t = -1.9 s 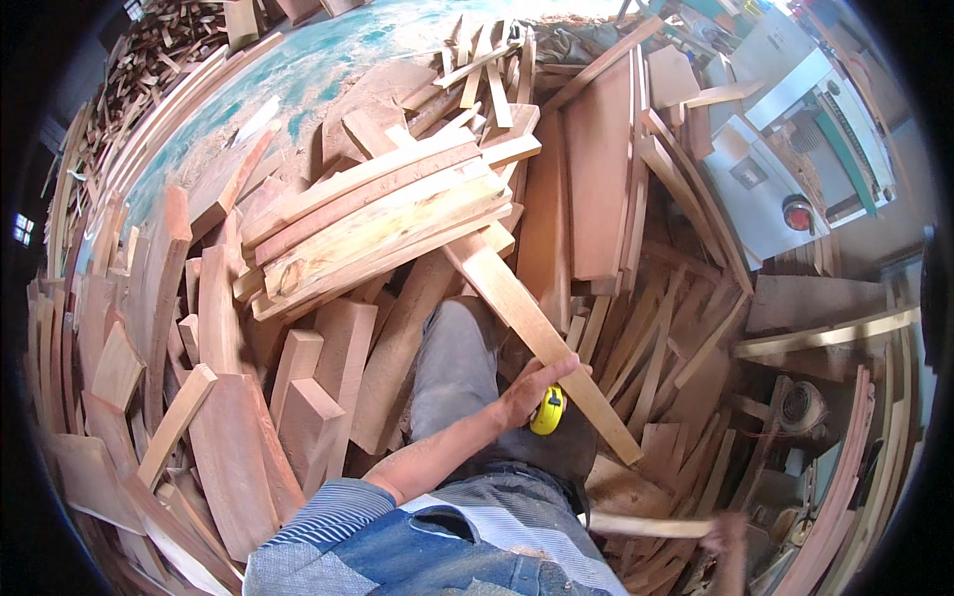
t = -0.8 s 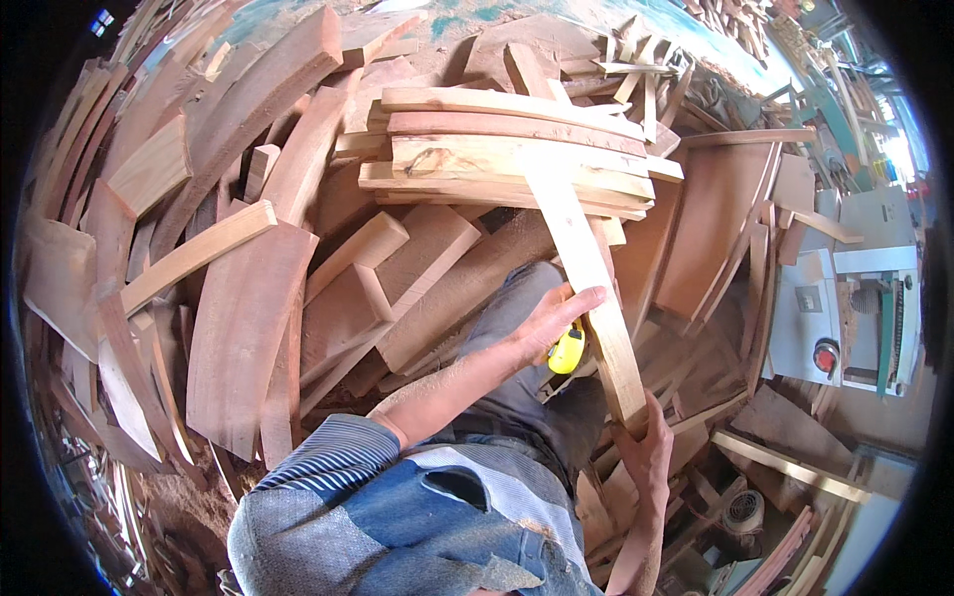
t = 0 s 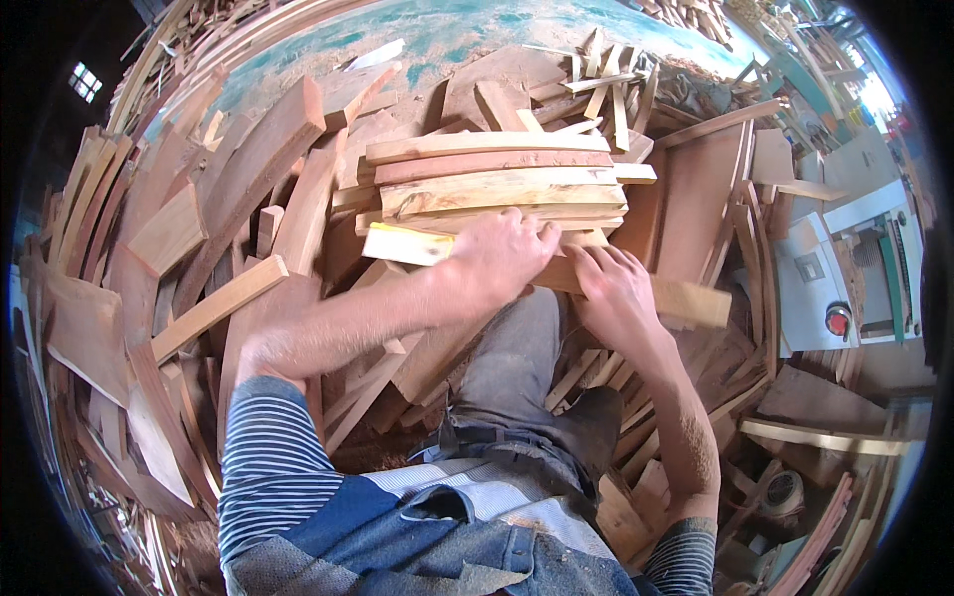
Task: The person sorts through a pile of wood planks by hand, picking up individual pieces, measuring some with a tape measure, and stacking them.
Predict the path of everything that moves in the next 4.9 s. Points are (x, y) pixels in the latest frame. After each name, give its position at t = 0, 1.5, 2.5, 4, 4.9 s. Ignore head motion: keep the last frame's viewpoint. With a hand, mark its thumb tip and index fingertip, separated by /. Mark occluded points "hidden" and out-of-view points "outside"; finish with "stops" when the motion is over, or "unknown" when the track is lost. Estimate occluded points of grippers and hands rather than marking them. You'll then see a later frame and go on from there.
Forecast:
yellow tape measure: hidden (436, 130) (457, 153) (530, 370) (628, 468)
pale narrow wood plank: (546, 274) (503, 162) stops
pale narrow wood plank: (546, 265) (504, 142) stops
short wide tan board with a knot: hidden hidden hidden (632, 505) (703, 410)
left hand: (525, 272)/(540, 233) (471, 146)/(463, 126) (493, 166)/(497, 128) (581, 369)/(579, 341) (676, 451)/(669, 451)
right hand: (589, 285)/(575, 247) (609, 459)/(615, 453) (616, 479)/(623, 469) (655, 519)/(660, 518) (679, 516)/(688, 517)

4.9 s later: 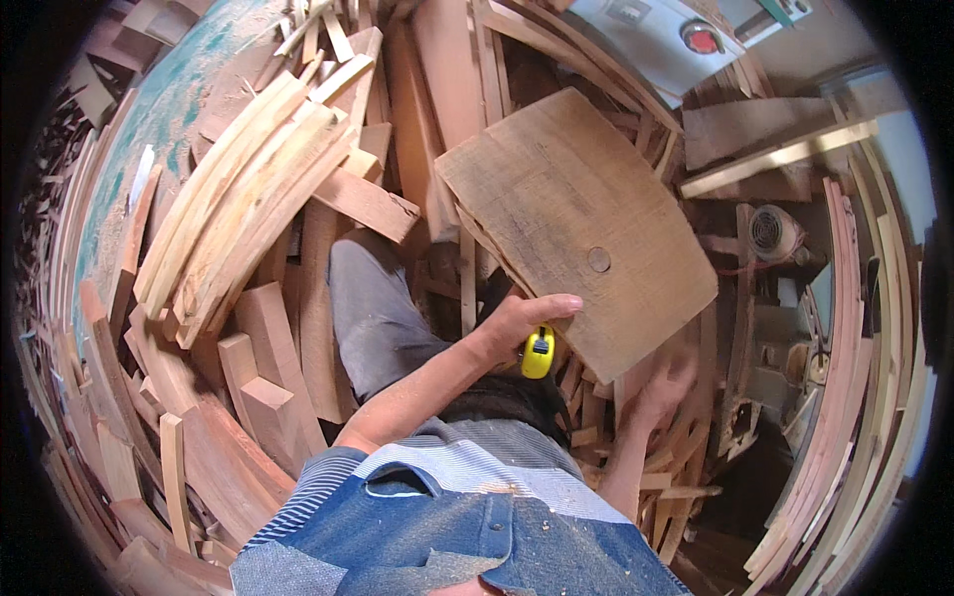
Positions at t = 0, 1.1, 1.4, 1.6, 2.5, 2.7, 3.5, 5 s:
yellow tape measure: (538, 352) (500, 188) (465, 141) (484, 257) (481, 341) (496, 296) (497, 293) (476, 350)
short wide tan board with a knot: (578, 231) (430, 197) (448, 225) (411, 206) (315, 206) (257, 264) hidden hidden
left hand: (576, 300)/(578, 299) (415, 285)/(410, 250) (430, 301)/(427, 265) (404, 290)/(395, 252) (337, 280)/(320, 255) (300, 331)/(273, 299) (65, 429)/(64, 432) (486, 323)/(491, 318)
right hand: (657, 347)/(673, 336) (543, 178)/(490, 163) (472, 127)/(462, 111) (482, 262)/(477, 222) (477, 350)/(466, 305) (504, 286)/(482, 250) (491, 283)/(474, 265) (631, 389)/(637, 388)

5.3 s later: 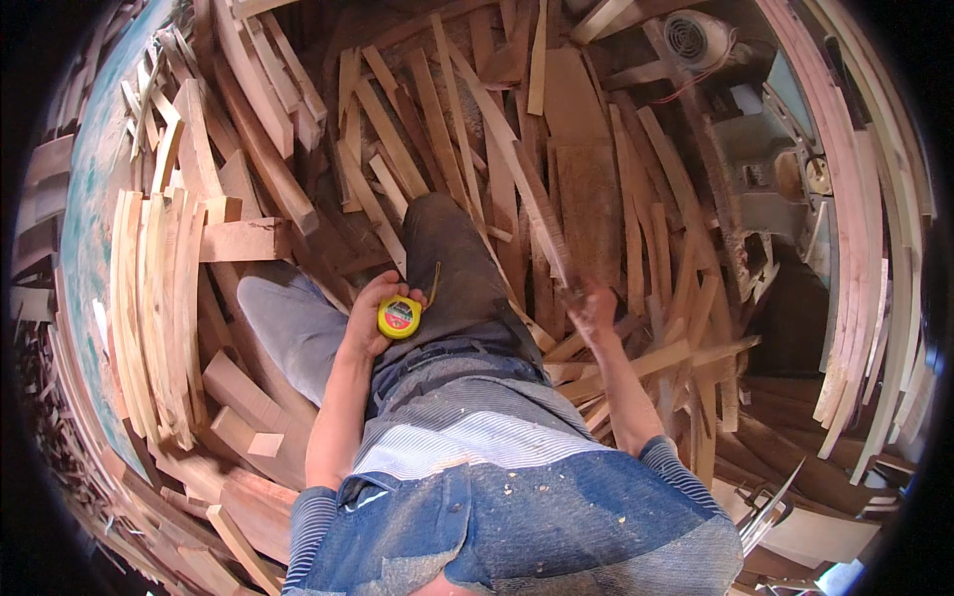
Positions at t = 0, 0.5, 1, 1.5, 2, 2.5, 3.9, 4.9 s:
yellow tape measure: (398, 316) (386, 317) (389, 312) (388, 315) (388, 315) (390, 315) (479, 227) (327, 407)
wide pinkish cracked board: (543, 216) (510, 254) (513, 258) (541, 203) (574, 205) (571, 200) (413, 86) (240, 345)
pair of rough brown boards: (586, 206) (586, 206) (586, 206) (586, 206) (586, 206) (605, 199) outside (160, 314)
left hand: (396, 287)/(398, 276) (381, 286)/(380, 277) (385, 286)/(382, 274) (385, 285)/(382, 275) (385, 286)/(381, 276) (385, 287)/(383, 275) (425, 164)/(470, 131) (293, 385)/(276, 349)
right hand: (567, 292)/(573, 273) (543, 305)/(558, 290) (533, 304)/(547, 294) (564, 244)/(571, 246) (607, 264)/(615, 269) (600, 266)/(594, 256) (708, 87)/(687, 32) (354, 238)/(342, 215)

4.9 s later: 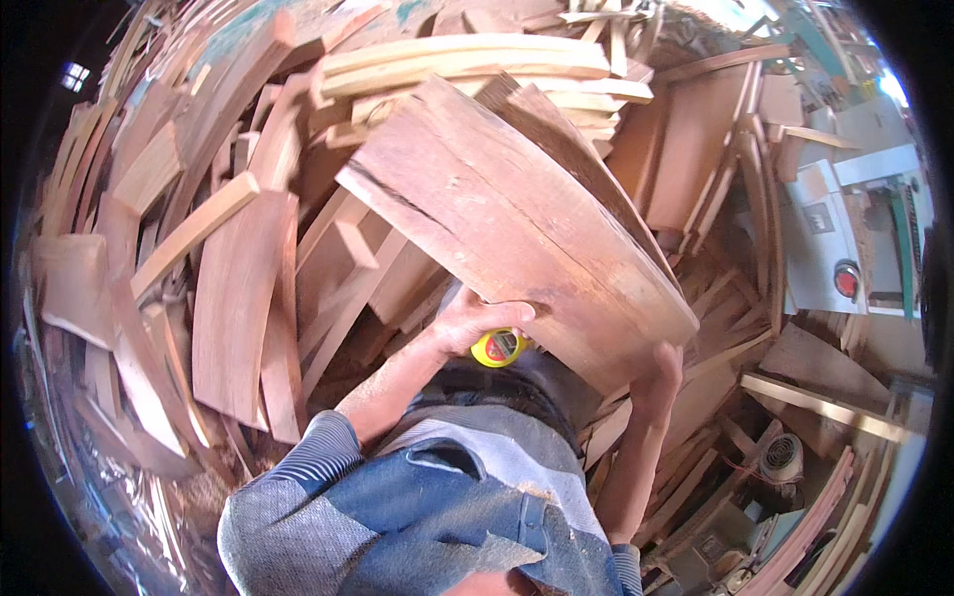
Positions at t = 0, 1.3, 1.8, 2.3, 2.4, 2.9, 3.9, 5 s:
yellow tape measure: (498, 346) (442, 373) (449, 370) (448, 370) (449, 371) (446, 370) (446, 370) (453, 340)
wide pinkish cracked board: (519, 231) (436, 269) (472, 177) (475, 174) (477, 174) (475, 179) (438, 216) (467, 249)
pair of rough brown boards: (584, 161) (400, 200) (438, 283) (436, 283) (437, 283) (440, 285) (438, 288) (442, 190)
left hand: (527, 314)/(526, 273) (433, 315)/(454, 315) (456, 312)/(458, 312) (454, 311)/(458, 312) (454, 311)/(459, 312) (450, 312)/(455, 315) (450, 309)/(457, 315) (460, 290)/(470, 287)
right hand: (664, 342)/(652, 312) (542, 341)/(545, 301) (603, 213)/(606, 188) (602, 203)/(608, 180) (603, 204)/(610, 179) (600, 205)/(606, 182) (567, 286)/(578, 252) (577, 323)/(579, 302)

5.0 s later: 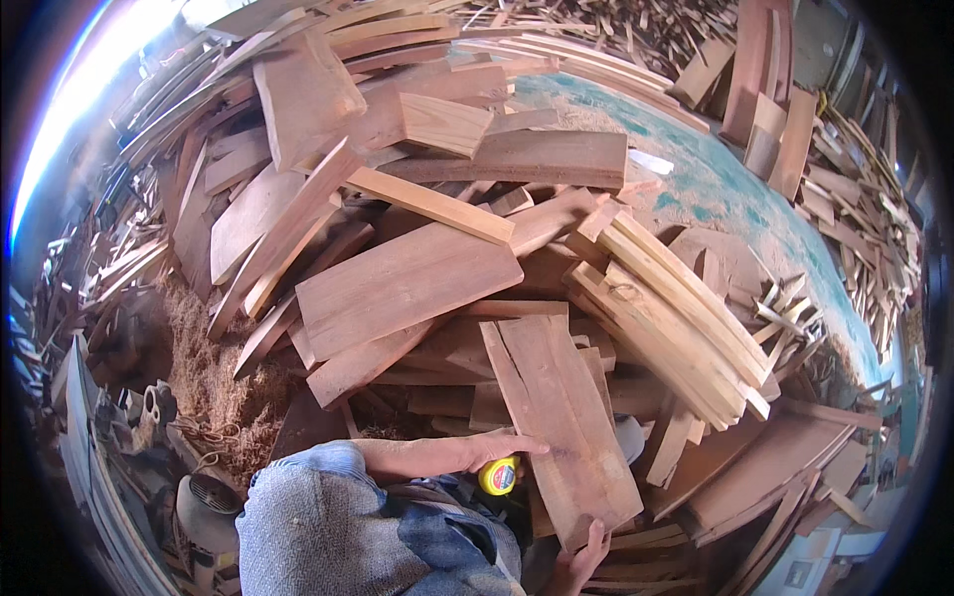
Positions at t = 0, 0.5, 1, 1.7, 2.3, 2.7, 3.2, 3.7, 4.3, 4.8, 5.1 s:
yellow tape measure: (499, 475) (502, 489) (429, 313) (503, 89) (563, 517) (525, 522) (517, 517) (523, 518) (579, 585) (644, 504) (621, 486)
wide pinkish cracked board: (562, 425) (568, 407) (440, 180) hidden hidden hidden hidden hidden hidden hidden hidden
pair of rough brown boards: (595, 380) (617, 336) hidden hidden hidden hidden hidden hidden hidden hidden hidden
long thin tapered wood strip: hidden hidden hidden hidden outside outside outside outside outside (702, 455) (761, 407)
left hand: (541, 450)/(541, 451) (540, 460)/(543, 449) (382, 237)/(397, 260) (494, 26)/(499, 37) (608, 493)/(611, 503) (563, 511)/(558, 517) (555, 512)/(549, 515) (559, 519)/(554, 514) outside/(626, 592) (703, 507)/(692, 497) (674, 462)/(660, 466)
right hand: (588, 527)/(599, 514) (610, 541)/(626, 521) (646, 447)/(645, 422) (638, 527)/(627, 534) outside outside outside outside outside outside (743, 479)/(747, 468)

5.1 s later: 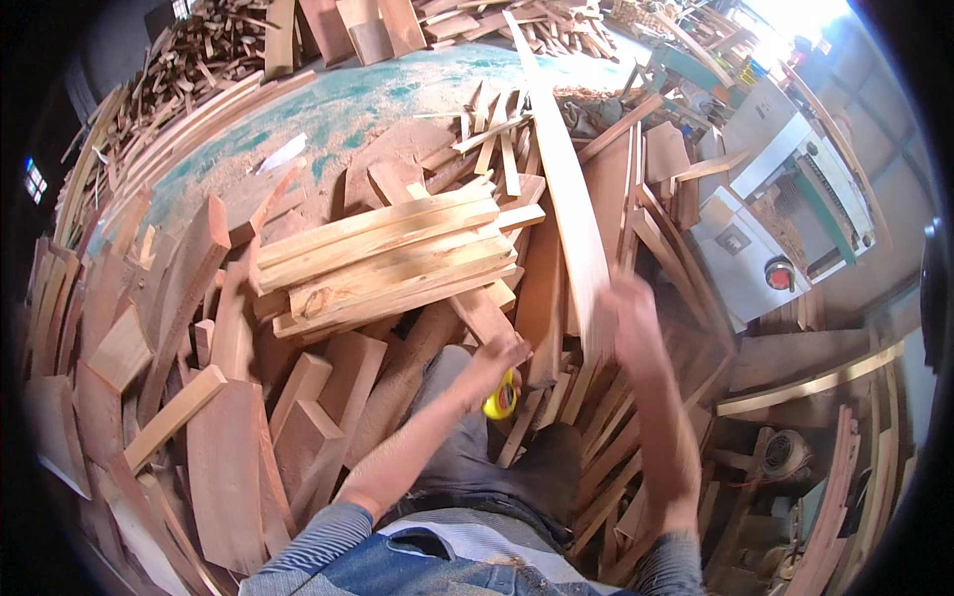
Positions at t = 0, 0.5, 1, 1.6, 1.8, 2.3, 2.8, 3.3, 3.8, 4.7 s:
yellow tape measure: (501, 398) (486, 466) (482, 460) (469, 469) (465, 469) (456, 485) (450, 487) (469, 481) (504, 429) (538, 356)
long thin tapered wood strip: (568, 197) (495, 145) (495, 145) (495, 145) (495, 145) (495, 145) (495, 145) (495, 145) (495, 145) hidden
bunch of long narrow wood sticks: hidden hidden (616, 464) (616, 464) (616, 464) (615, 435) (620, 427) (687, 442) (798, 352) (544, 256)
left hand: (515, 341)/(516, 347) (513, 435)/(510, 438) (504, 427)/(501, 427) (493, 438)/(490, 432) (487, 440)/(488, 433) (485, 457)/(486, 446) (475, 461)/(485, 448) (497, 453)/(501, 446) (545, 400)/(542, 390) (574, 311)/(571, 310)
right hand: (591, 286)/(588, 271) (642, 330)/(637, 318) (606, 513)/(608, 518) (558, 468)/(574, 470) (561, 454)/(577, 459) (562, 447)/(584, 456) (565, 453)/(585, 455) (609, 493)/(628, 485) (750, 396)/(761, 383) (593, 386)/(594, 358)

